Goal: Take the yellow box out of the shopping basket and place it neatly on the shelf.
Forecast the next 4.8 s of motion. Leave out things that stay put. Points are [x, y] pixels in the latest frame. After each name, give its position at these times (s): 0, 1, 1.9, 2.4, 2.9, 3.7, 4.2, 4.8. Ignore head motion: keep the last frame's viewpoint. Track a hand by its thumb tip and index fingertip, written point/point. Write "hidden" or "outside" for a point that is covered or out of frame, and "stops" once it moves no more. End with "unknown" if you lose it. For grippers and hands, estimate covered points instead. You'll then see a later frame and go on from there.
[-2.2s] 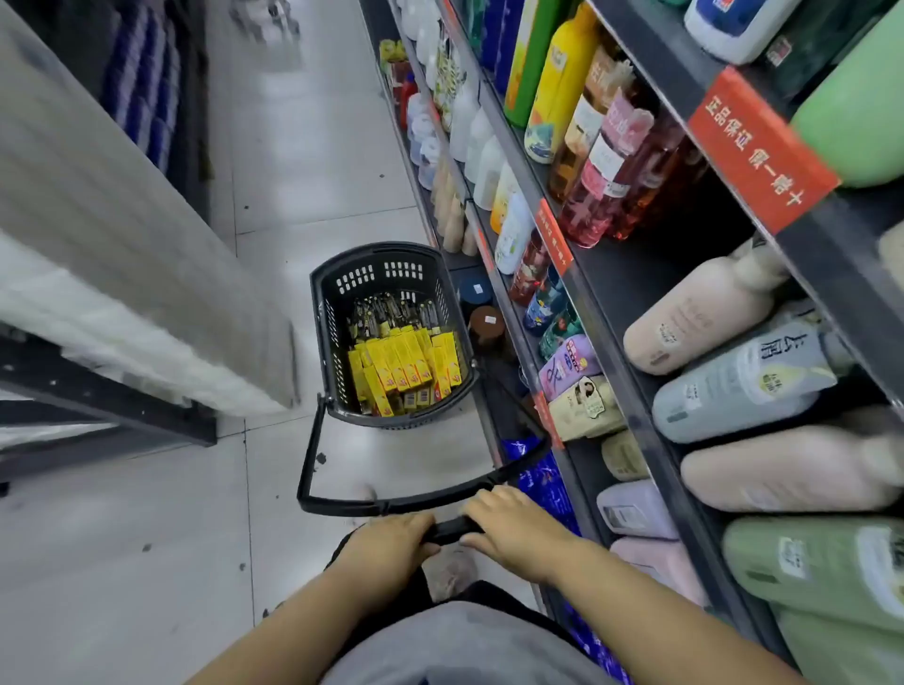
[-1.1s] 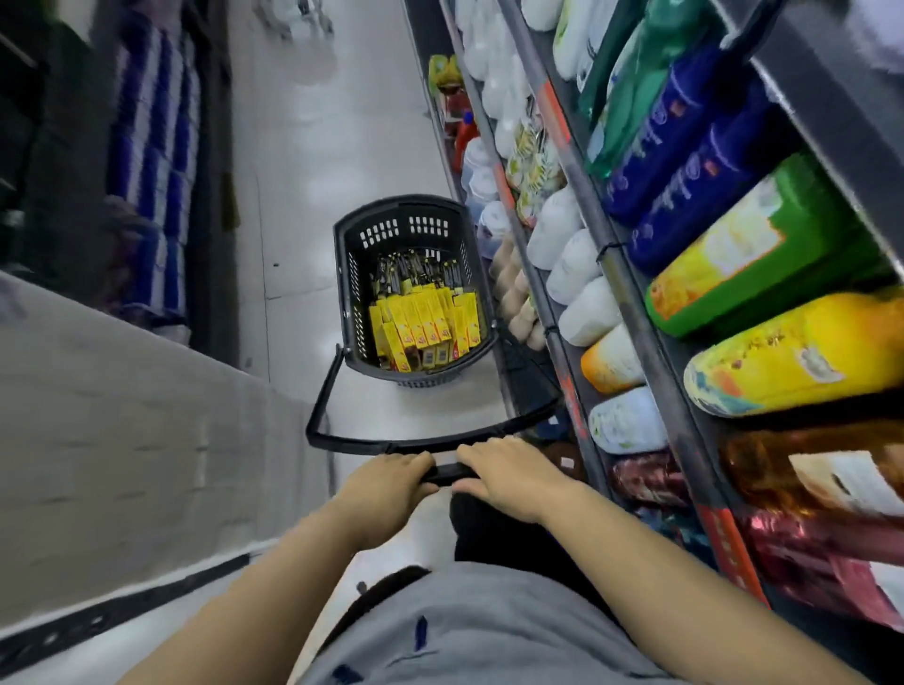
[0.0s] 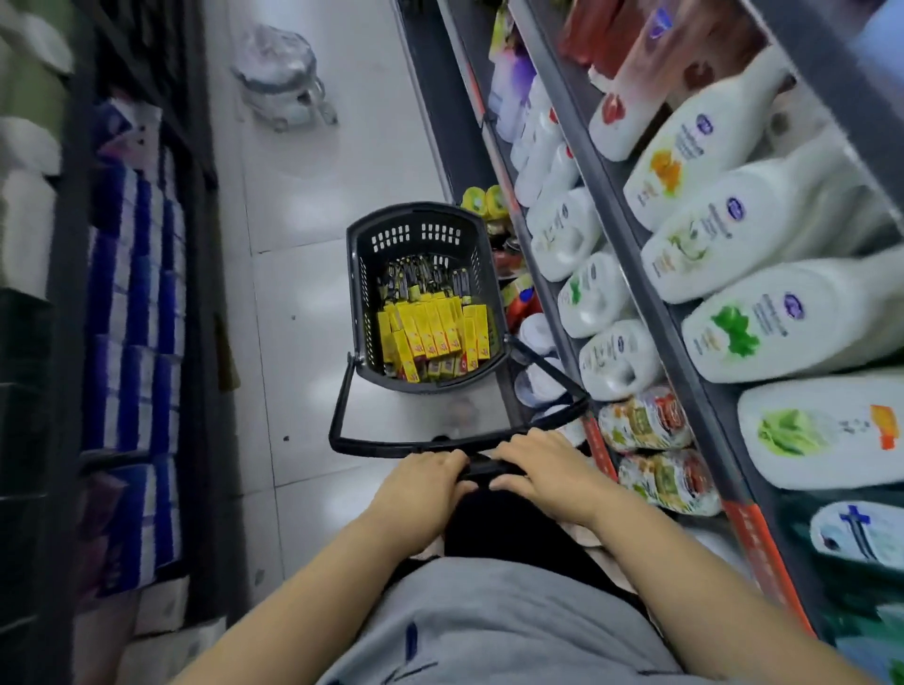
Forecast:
black plastic shopping basket: [427, 298] outside outside outside outside outside outside outside
left hand: [477, 474]/[463, 469] [411, 82]/[402, 92] outside outside outside outside outside outside
right hand: [486, 476]/[489, 456] [418, 88]/[424, 96] outside outside outside outside outside [361, 11]/[372, 11]

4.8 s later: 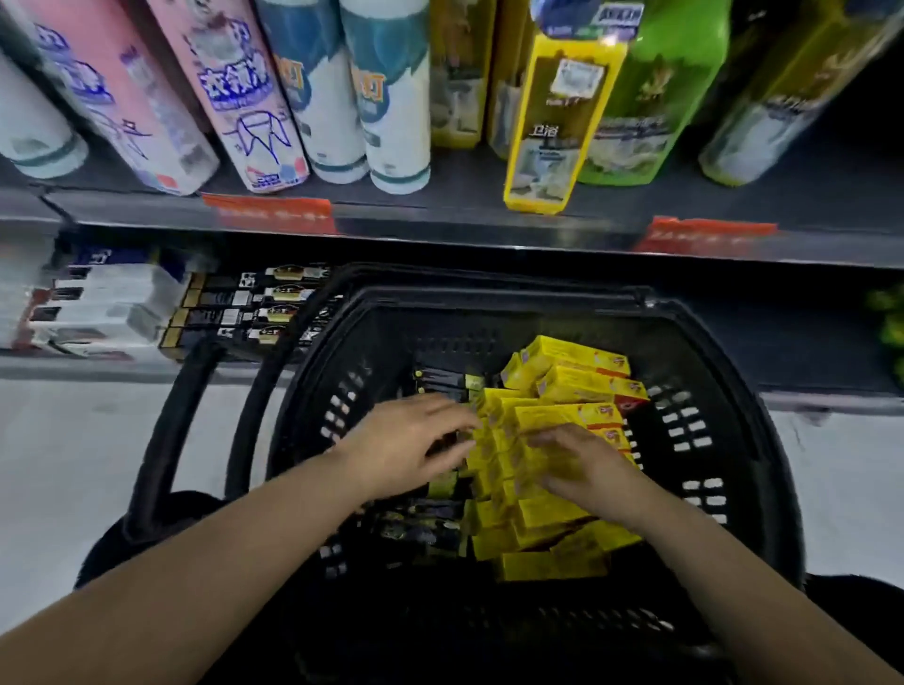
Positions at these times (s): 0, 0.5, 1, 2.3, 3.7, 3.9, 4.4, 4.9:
yellow box with red end: hidden hidden hidden hidden [603, 671] [612, 638] outside [169, 647]
yellow box with red end: hidden hidden hidden [491, 465] [527, 470] [497, 428] [224, 382] [290, 390]
yellow box with red end: hidden [562, 421] [575, 403] [452, 456] [491, 464] [460, 422] [185, 391] [252, 397]
left hand: [471, 443]/[479, 427] [519, 465]/[529, 457] [525, 458]/[532, 433] [496, 456]/[466, 412] [541, 476]/[523, 430] [507, 423]/[490, 394] [228, 374]/[221, 363] [292, 373]/[296, 371]
right hand: [530, 480]/[521, 445] [573, 459]/[589, 416] [584, 419]/[587, 385] [529, 434]/[511, 448] [541, 498]/[552, 415] [575, 502]/[592, 411] [370, 378]/[372, 337] [389, 328]/[403, 320]

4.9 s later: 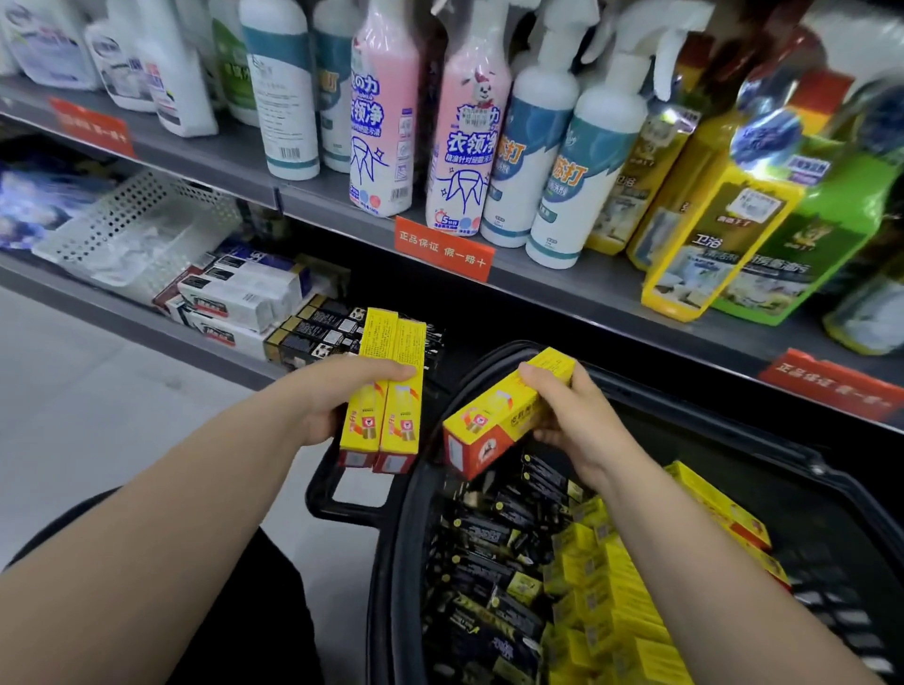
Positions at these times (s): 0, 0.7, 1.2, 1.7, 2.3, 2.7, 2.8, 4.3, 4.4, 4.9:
yellow box with red end: [508, 411] [540, 360] [475, 383] [455, 416] stops
yellow box with red end: [404, 393] [516, 455] [383, 363] [392, 351] [402, 355] [437, 360] [452, 363] [459, 397] stops
yellow box with red end: [369, 387] [475, 462] [358, 375] [367, 367] [377, 369] [412, 373] [406, 373] [465, 378] [501, 376] [471, 392]
left hand: [416, 375]/[413, 379] [514, 433]/[518, 441] [393, 361]/[379, 361] [399, 351]/[388, 351] [411, 354]/[401, 351] [440, 355]/[441, 354] [435, 352]/[429, 357] [426, 372]/[405, 349] [422, 369]/[406, 351] [430, 379]/[425, 365]
right hand: [519, 365]/[528, 366] [544, 341]/[601, 350] [461, 353]/[503, 356] [486, 432]/[484, 418] [446, 391]/[462, 384] [430, 329]/[418, 311] [446, 330]/[438, 325] [470, 378]/[472, 358] [496, 373]/[503, 360] [481, 406]/[483, 379]

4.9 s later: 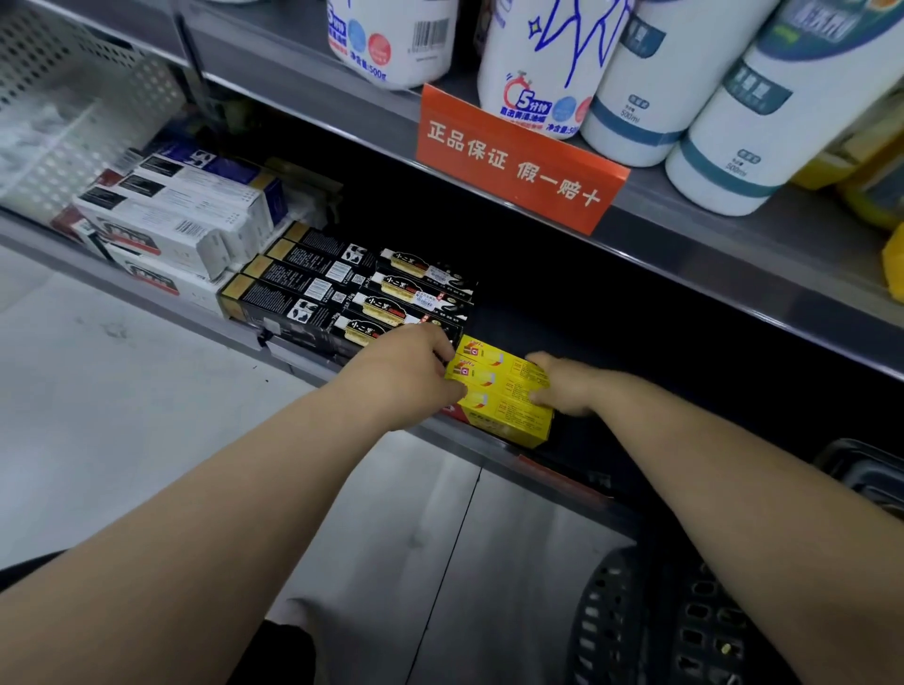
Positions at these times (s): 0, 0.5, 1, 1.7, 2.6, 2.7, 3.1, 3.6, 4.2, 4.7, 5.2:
yellow box with red end: hidden hidden outside outside outside outside outside outside outside hidden [719, 440]
yellow box with red end: hidden hidden hidden hidden outside outside outside outside outside outside [553, 400]
yellow box with red end: hidden hidden outside outside outside outside outside outside outside outside [502, 407]
left hand: [467, 384]/[458, 356] [675, 465]/[680, 440] outside outside outside outside outside outside outside outside [576, 385]/[562, 388]
right hand: [524, 395]/[526, 353] [660, 440]/[649, 408] outside outside outside outside outside outside outside outside [662, 409]/[665, 387]

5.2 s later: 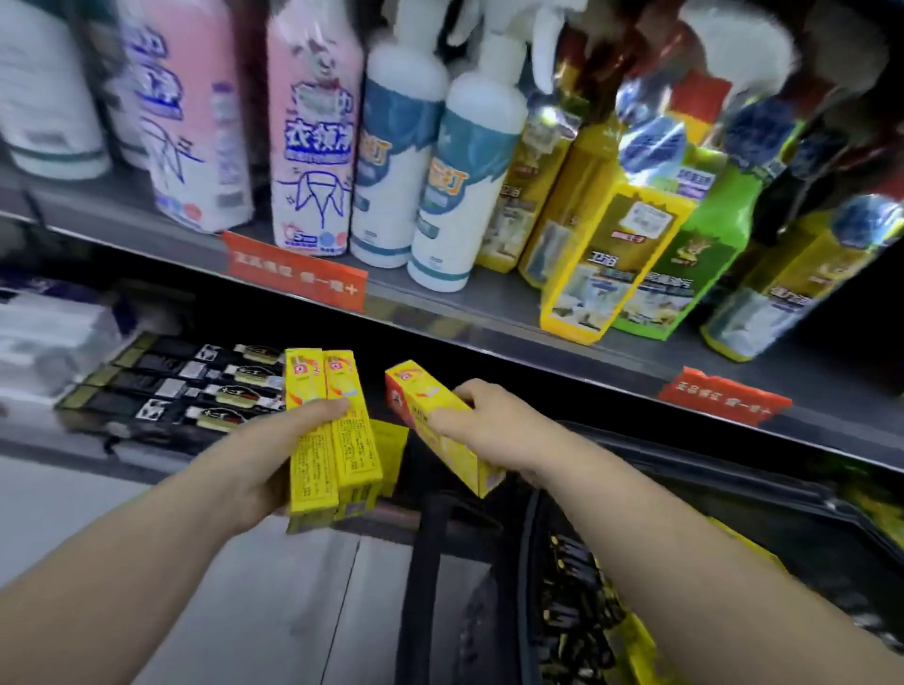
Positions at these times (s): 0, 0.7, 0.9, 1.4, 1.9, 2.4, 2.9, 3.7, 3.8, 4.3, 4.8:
yellow box with red end: [444, 427] [362, 413] stops
yellow box with red end: [353, 428] [287, 423] [288, 425] [311, 403] [372, 388] [367, 398] stops
yellow box with red end: [309, 438] [253, 438] [254, 440] [279, 427] [266, 435] [286, 419] [381, 360] [374, 384] stops
left hand: [357, 411]/[362, 420] [291, 422]/[286, 419] [292, 421]/[286, 419] [309, 394]/[312, 400] [283, 394]/[265, 415] [301, 393]/[294, 409] [325, 407]/[310, 395] [394, 424]/[402, 414] [428, 441]/[436, 431] [645, 582]/[653, 573] [651, 637]/[664, 629]
right hand: [420, 417]/[436, 407] [369, 421]/[368, 406] [375, 421]/[371, 393] [295, 440]/[284, 407] [385, 396]/[390, 379] [349, 411]/[330, 397] [396, 374]/[403, 351] [400, 399]/[394, 377] [430, 405]/[419, 384] [693, 590]/[675, 572] [765, 626]/[737, 558]

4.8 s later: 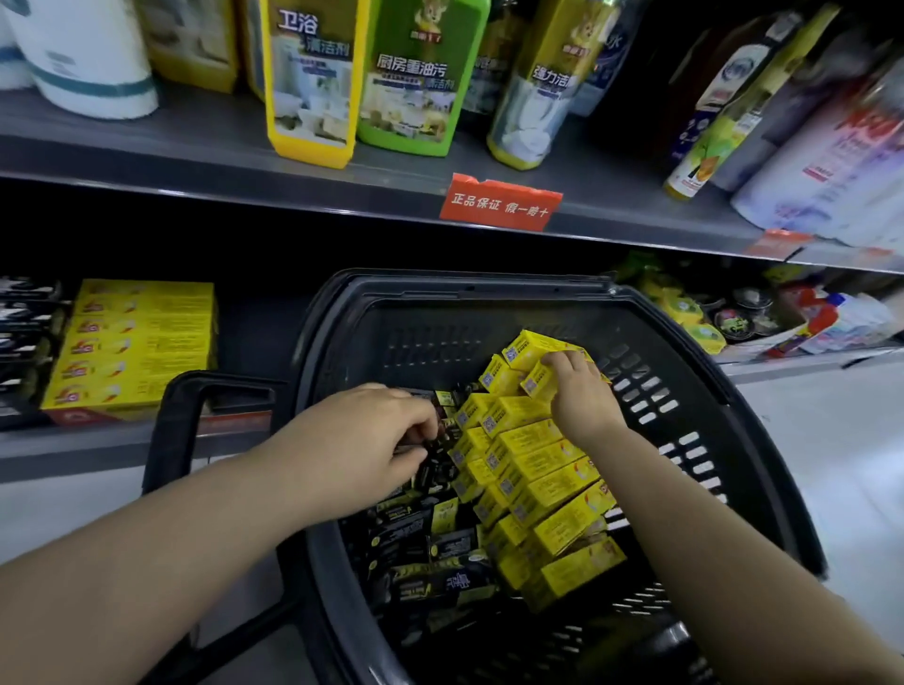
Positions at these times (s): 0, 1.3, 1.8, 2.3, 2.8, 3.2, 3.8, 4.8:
yellow box with red end: [540, 347] [534, 354] [491, 347] [215, 393] [137, 296] [154, 241] [151, 276] [46, 264]
yellow box with red end: [557, 376] [434, 394] [410, 364] [146, 388] outside outside outside [124, 375]
left hand: [439, 438]/[454, 428] [456, 405]/[456, 379] [439, 362]/[435, 350] [186, 374]/[218, 384] outside [6, 326]/outside [18, 333]/[15, 359] outside
right hand: [568, 401]/[546, 356] [554, 369]/[554, 336] [468, 305]/[487, 299] [240, 316]/[242, 270] [140, 238]/[178, 269] [155, 212]/[184, 201] [191, 278]/[181, 268] [158, 394]/[149, 341]

